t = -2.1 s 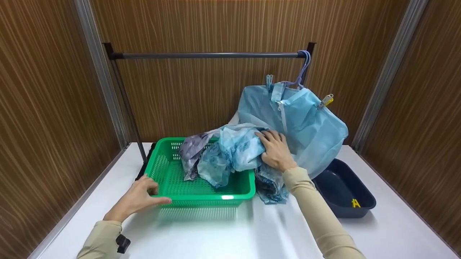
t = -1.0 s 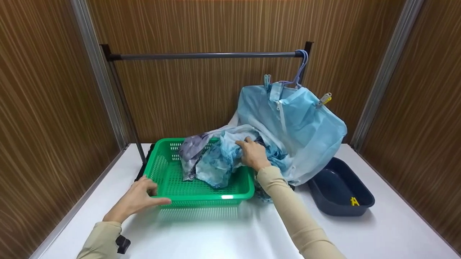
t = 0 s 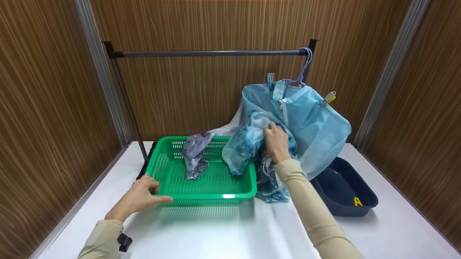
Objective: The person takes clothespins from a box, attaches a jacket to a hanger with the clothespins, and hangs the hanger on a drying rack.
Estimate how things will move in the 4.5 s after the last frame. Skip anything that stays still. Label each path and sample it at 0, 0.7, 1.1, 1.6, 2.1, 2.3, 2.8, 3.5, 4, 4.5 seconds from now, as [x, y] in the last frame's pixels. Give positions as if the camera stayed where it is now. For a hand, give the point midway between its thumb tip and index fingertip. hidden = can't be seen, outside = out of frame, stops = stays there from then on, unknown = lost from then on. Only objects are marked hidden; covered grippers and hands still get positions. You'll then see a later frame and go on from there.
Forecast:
right hand: [271, 130] [266, 156] [261, 147] [250, 152] [270, 143] [280, 132] [279, 133] [260, 151] [264, 156] [256, 153]

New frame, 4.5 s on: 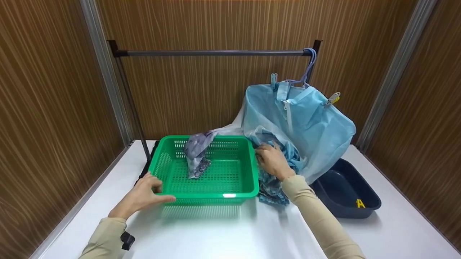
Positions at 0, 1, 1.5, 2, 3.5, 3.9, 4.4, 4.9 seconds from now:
right hand: [258, 153] [231, 152] [213, 148] [210, 151] [278, 123] [267, 150] [267, 154] [266, 162]

